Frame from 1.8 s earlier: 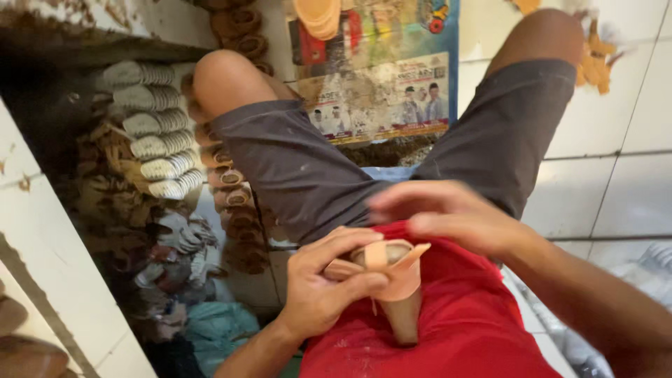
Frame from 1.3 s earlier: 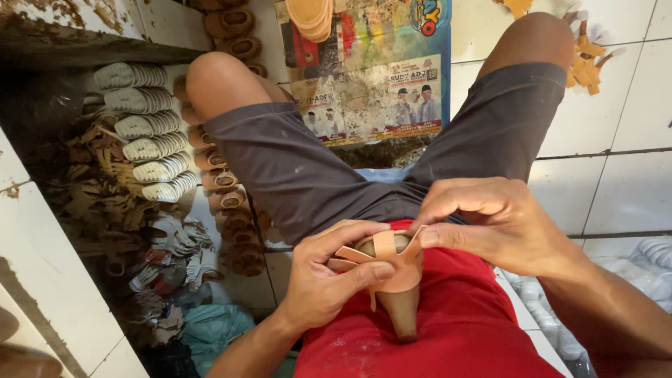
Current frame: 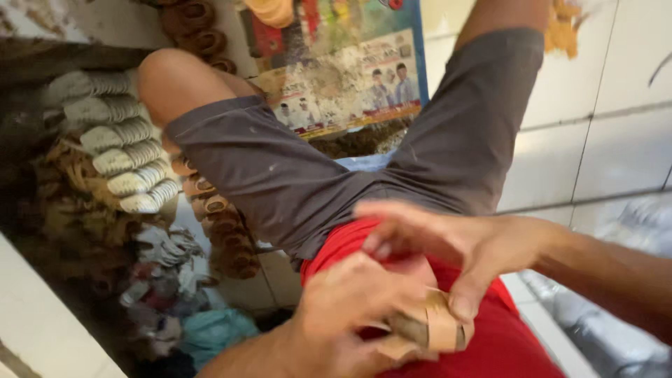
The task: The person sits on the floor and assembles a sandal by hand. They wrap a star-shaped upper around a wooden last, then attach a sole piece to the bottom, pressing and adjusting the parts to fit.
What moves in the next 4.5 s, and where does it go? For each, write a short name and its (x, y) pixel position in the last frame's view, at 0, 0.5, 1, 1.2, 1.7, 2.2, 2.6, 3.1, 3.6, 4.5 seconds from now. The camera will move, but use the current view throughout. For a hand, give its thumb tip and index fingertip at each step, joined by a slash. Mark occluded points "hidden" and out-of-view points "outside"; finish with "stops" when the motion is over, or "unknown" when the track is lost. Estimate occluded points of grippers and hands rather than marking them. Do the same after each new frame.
wooden last with tan sandal upper: (420, 320) (416, 268) (420, 285) (426, 285) (404, 277) (415, 292) (414, 271) (383, 153) (390, 128) (365, 145)
left hand: (420, 343)/(418, 293) (391, 277)/(381, 244) (387, 259)/(417, 205) (398, 267)/(446, 195) (383, 297)/(372, 262) (396, 261)/(410, 240) (402, 246)/(425, 237) (323, 99)/(372, 102) (315, 90)/(364, 62) (289, 86)/(365, 93)
right hand: (461, 323)/(359, 215) (445, 244)/(445, 148) (455, 288)/(438, 171) (461, 284)/(443, 170) (425, 261)/(410, 157) (440, 305)/(424, 180) (429, 244)/(416, 148) (404, 153)/(377, 151) (418, 137)/(409, 119) (391, 187)/(410, 148)

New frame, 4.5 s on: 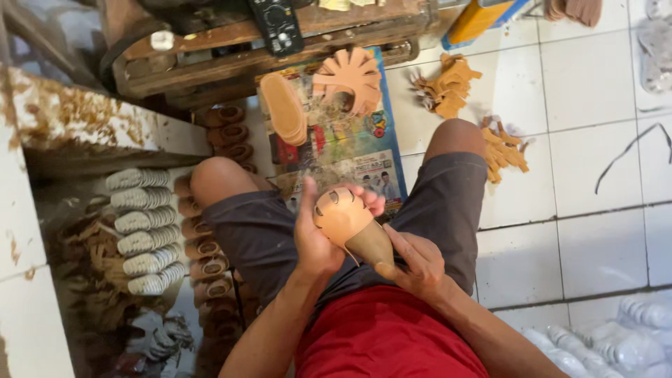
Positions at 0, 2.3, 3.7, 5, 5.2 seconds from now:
wooden last with tan sandal upper: (355, 228) (350, 170) stops
tan leather heel strap: hidden (543, 62) (449, 129) (346, 222) (344, 226)
left hand: (301, 182)/(353, 188) (282, 159)/(263, 136) (435, 151)/(441, 143) (348, 237)/(353, 235) (346, 237)/(353, 233)
right hand: (376, 261)/(387, 228) (539, 48)/(540, 49) (506, 142)/(486, 133) (369, 231)/(370, 193) (367, 238)/(365, 204)

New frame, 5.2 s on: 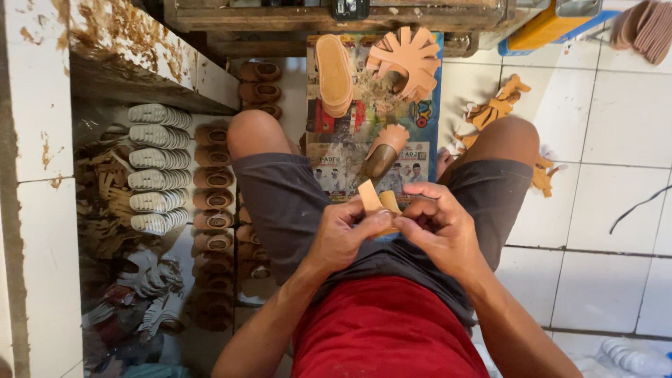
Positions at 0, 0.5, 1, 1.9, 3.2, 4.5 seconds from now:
wooden last with tan sandal upper: (383, 154) (383, 154) (383, 154) (368, 141) (373, 172) (385, 187)
tan leather heel strap: (379, 206) (391, 185) (398, 189) (415, 206) (415, 202) (416, 192)
left hand: (379, 218)/(386, 216) (374, 186)/(390, 175) (386, 194)/(391, 193) (362, 120)/(366, 114) (370, 167)/(370, 152) (392, 200)/(381, 167)
right hand: (401, 224)/(407, 188) (393, 212)/(398, 200) (407, 206)/(411, 199) (427, 198)/(436, 190) (421, 226)/(437, 214) (402, 222)/(427, 191)

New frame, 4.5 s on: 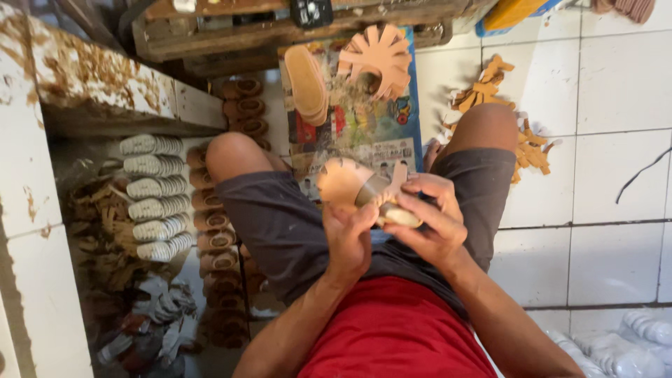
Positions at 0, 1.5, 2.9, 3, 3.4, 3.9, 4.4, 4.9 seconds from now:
wooden last with tan sandal upper: (365, 193) (359, 199) (381, 141) (383, 140) (261, 198) (246, 205) (257, 200) (257, 202)
tan leather heel strap: (393, 195) (386, 196) (395, 168) (394, 167) (257, 189) (242, 193) (257, 191) (253, 190)
left hand: (370, 207)/(356, 174) (363, 210)/(350, 182) (379, 182)/(365, 174) (378, 180)/(365, 179) (269, 201)/(262, 192) (255, 203)/(252, 192) (262, 198)/(256, 195) (257, 200)/(255, 194)
right hand: (383, 227)/(401, 194) (381, 227)/(392, 194) (414, 172)/(405, 169) (413, 176)/(406, 172) (295, 208)/(275, 181) (256, 189)/(255, 187) (258, 169)/(254, 171) (260, 188)/(260, 182)

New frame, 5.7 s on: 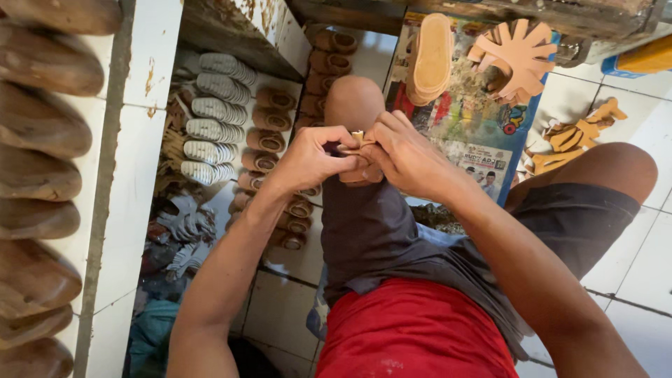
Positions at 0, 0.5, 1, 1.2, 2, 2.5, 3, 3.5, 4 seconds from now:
wooden last with tan sandal upper: (360, 163) (379, 180) (386, 188) (384, 186) (426, 149) (446, 167) (434, 182) (390, 158) (378, 165)
tan leather heel strap: (355, 147) (360, 185) (363, 194) (361, 193) (426, 159) (442, 181) (425, 205) (367, 166) (361, 174)
left hand: (359, 161)/(356, 154) (364, 202)/(362, 170) (361, 210)/(361, 197) (363, 211)/(361, 200) (385, 186)/(420, 184) (398, 189)/(439, 194) (394, 190)/(445, 198) (368, 189)/(352, 179) (362, 191)/(351, 178)
right hand: (366, 153)/(372, 146) (373, 201)/(375, 156) (381, 175)/(372, 161) (375, 171)/(376, 164) (423, 108)/(411, 118) (436, 122)/(425, 130) (425, 157)/(459, 137) (410, 174)/(412, 130) (370, 148)/(367, 139)

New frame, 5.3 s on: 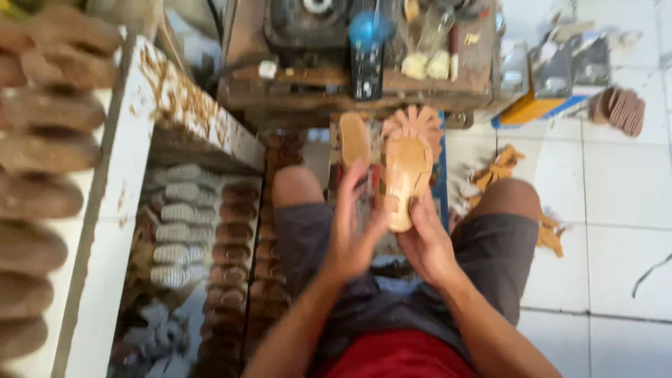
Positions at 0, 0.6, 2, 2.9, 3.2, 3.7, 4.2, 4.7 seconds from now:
wooden last with tan sandal upper: (404, 181) (407, 180) (402, 292) (382, 310) (370, 250) (373, 229) (409, 244) (415, 245)
tan leather heel strap: (397, 205) (406, 211) (401, 318) (383, 337) (366, 234) (370, 219) (412, 240) (416, 248)
left hand: (386, 218)/(360, 170) (404, 211)/(381, 162) (385, 274)/(399, 270) (376, 288)/(375, 299) (320, 228)/(365, 212) (340, 211)/(381, 199) (414, 265)/(385, 222) (421, 265)/(402, 231)
right hand: (418, 200)/(405, 167) (419, 204)/(413, 172) (421, 267)/(403, 254) (384, 288)/(375, 277) (397, 303)/(394, 299) (407, 282)/(407, 257) (424, 222)/(398, 213) (424, 213)/(397, 215)

